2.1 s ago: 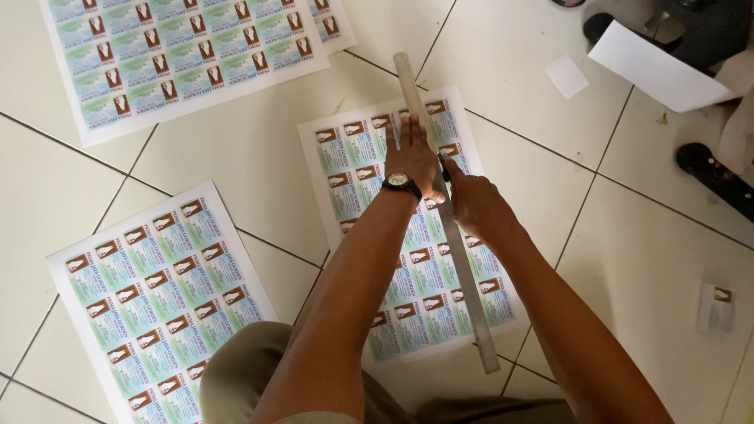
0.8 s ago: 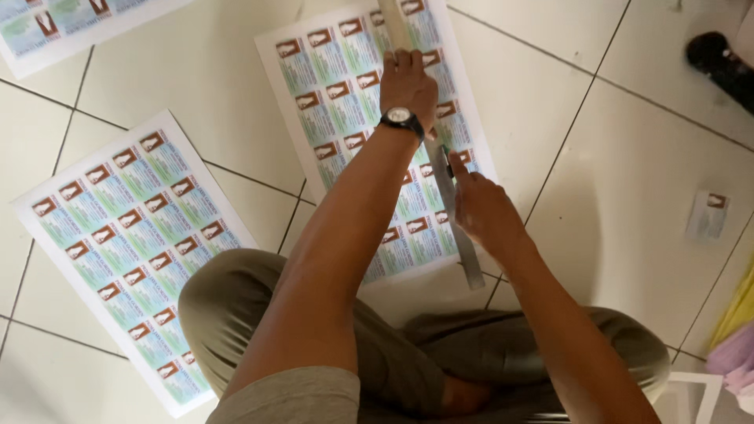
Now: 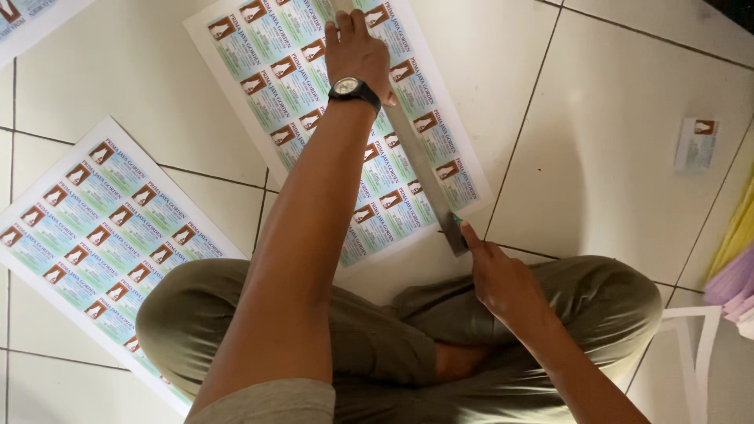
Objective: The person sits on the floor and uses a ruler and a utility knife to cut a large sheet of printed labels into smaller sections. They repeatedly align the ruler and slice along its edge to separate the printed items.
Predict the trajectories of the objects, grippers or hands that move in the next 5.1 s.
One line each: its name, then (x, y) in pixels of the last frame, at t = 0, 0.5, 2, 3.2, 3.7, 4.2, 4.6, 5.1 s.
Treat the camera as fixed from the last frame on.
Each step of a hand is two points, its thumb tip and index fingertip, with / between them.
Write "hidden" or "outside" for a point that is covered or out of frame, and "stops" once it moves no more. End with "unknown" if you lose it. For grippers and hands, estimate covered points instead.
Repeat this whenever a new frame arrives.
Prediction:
long metal ruler: (390, 105) (389, 103) (386, 88) (380, 85) (380, 84) (381, 84) (381, 84) (377, 76)
red and green utility knife: (462, 227) (463, 232) (445, 214) (438, 227) (435, 228) (435, 227) (433, 229) (432, 239)
printed label sheet: (339, 120) (339, 120) (378, 125) (384, 106) stops
left hand: (395, 102)/(365, 55) (394, 103)/(362, 64) (366, 110)/(329, 44) (340, 27)/outside (341, 29)/outside stops
right hand: (484, 268)/(468, 226) (477, 269)/(471, 231) (444, 237)/(459, 220) (441, 248)/(455, 231) (444, 249)/(452, 234) (441, 251)/(452, 234) (439, 252)/(450, 234) (447, 260)/(452, 251)

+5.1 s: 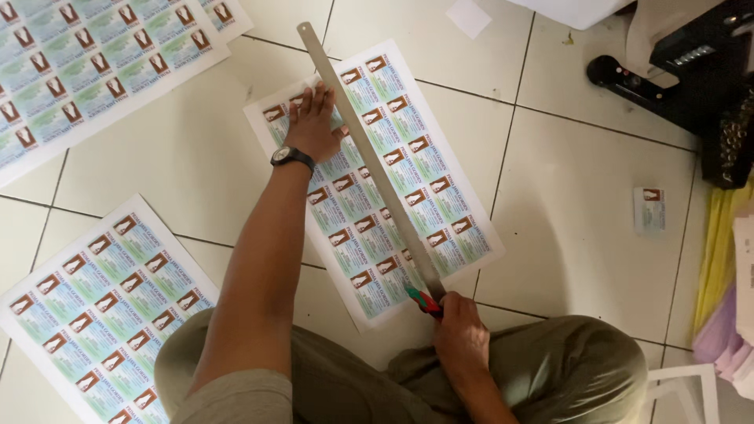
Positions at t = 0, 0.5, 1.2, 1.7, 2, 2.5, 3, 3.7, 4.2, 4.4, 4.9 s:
left hand: (344, 127)/(330, 89) (344, 126)/(330, 89) (344, 126)/(330, 89) (343, 125)/(331, 89) (344, 125)/(330, 89) (343, 125)/(330, 90) (347, 125)/(331, 89) (355, 132)/(333, 86) (357, 148)/(328, 88) stops
right hand: (441, 322)/(445, 312) (453, 320)/(449, 301) (456, 318)/(448, 307) (456, 324)/(447, 309) (452, 319)/(447, 308) (448, 320)/(449, 290) (447, 320)/(449, 293) (449, 305)/(448, 298) (449, 320)/(450, 289) stops

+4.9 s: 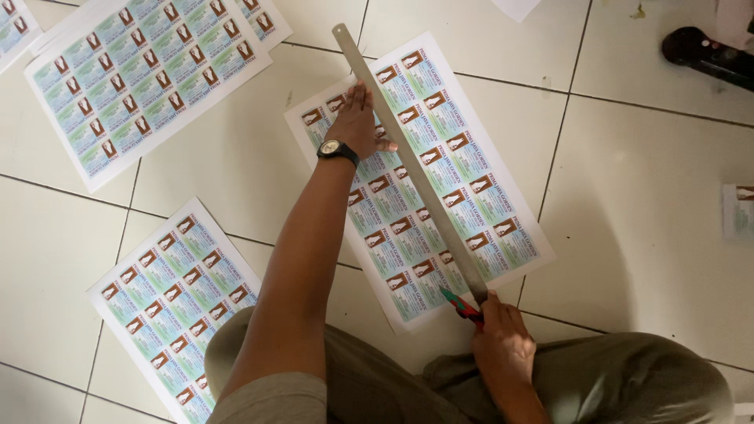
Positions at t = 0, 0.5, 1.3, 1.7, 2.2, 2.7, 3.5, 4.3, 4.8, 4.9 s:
long metal ruler: (412, 163) (409, 158) (412, 161) (409, 159) (416, 173) (418, 178) (419, 177) (413, 168) stops
red and green utility knife: (463, 307) (463, 306) (464, 305) (462, 306) (491, 260) (390, 82) (379, 87) (386, 114) (436, 204) (444, 217)
right hand: (488, 328)/(490, 297) (490, 326)/(488, 297) (486, 324)/(489, 295) (487, 325)/(487, 295) (473, 268)/(491, 278) (389, 95)/(392, 70) (383, 96)/(377, 71) (402, 153)/(386, 102) (456, 238)/(442, 195) (465, 255)/(450, 210)

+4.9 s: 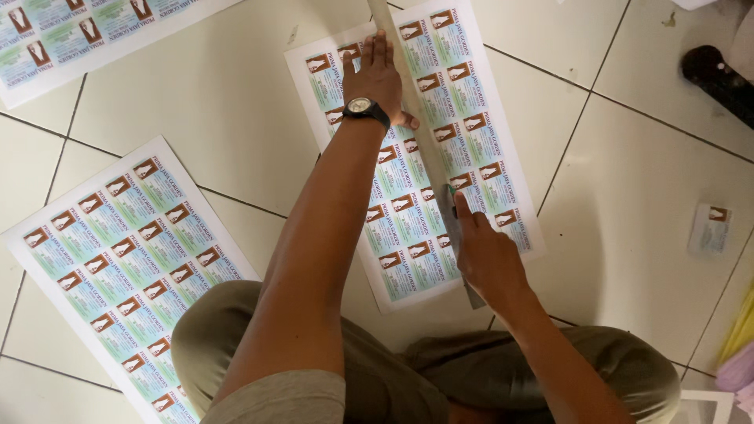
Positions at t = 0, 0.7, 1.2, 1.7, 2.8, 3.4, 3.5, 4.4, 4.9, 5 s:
red and green utility knife: (454, 201) (455, 206) (473, 256) (483, 286) (487, 292) (491, 297) (505, 303) (464, 276) (461, 284) (460, 283)
printed label sheet: (415, 157) (415, 157) (415, 157) (415, 157) (415, 157) (415, 157) (415, 157) (415, 157) (443, 160) (444, 161)
left hand: (416, 130)/(387, 41) (415, 142)/(397, 98) (428, 151)/(396, 114) (428, 151)/(396, 112) (429, 149)/(399, 105) (430, 150)/(397, 98) (430, 151)/(396, 117) (357, 176)/(361, 183) (402, 191)/(388, 116) (406, 190)/(390, 114)
right hand: (469, 243)/(461, 195) (468, 247)/(462, 198) (495, 301)/(481, 251) (503, 328)/(491, 282) (496, 325)/(492, 289) (504, 325)/(495, 290) (509, 327)/(510, 291) (469, 298)/(481, 292) (463, 301)/(475, 291) (461, 302)/(475, 293)

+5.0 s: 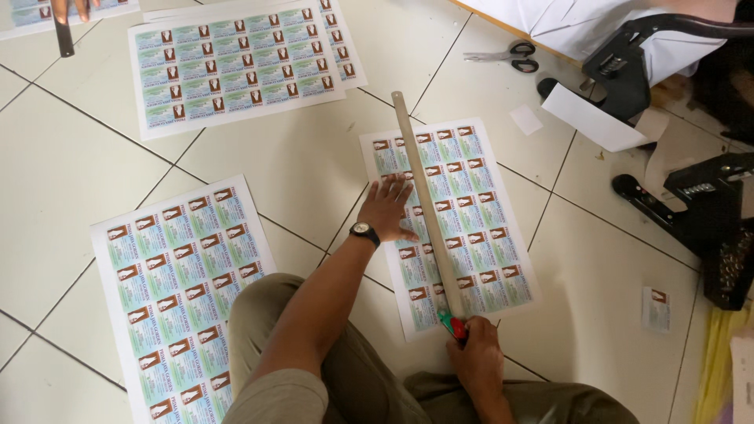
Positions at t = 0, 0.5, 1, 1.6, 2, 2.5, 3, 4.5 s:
red and green utility knife: (454, 325) (449, 327) (447, 328) (448, 332) (444, 334) (444, 333) (446, 339) (454, 333)
left hand: (417, 240)/(411, 184) (432, 228)/(414, 176) (431, 227)/(417, 177) (431, 185)/(413, 152) stops
right hand: (454, 343)/(466, 335) (452, 344)/(464, 334) (450, 347)/(463, 334) (451, 348)/(465, 336) (458, 356)/(462, 337) (458, 355)/(463, 337) (469, 361)/(466, 343) (478, 355)/(474, 339)

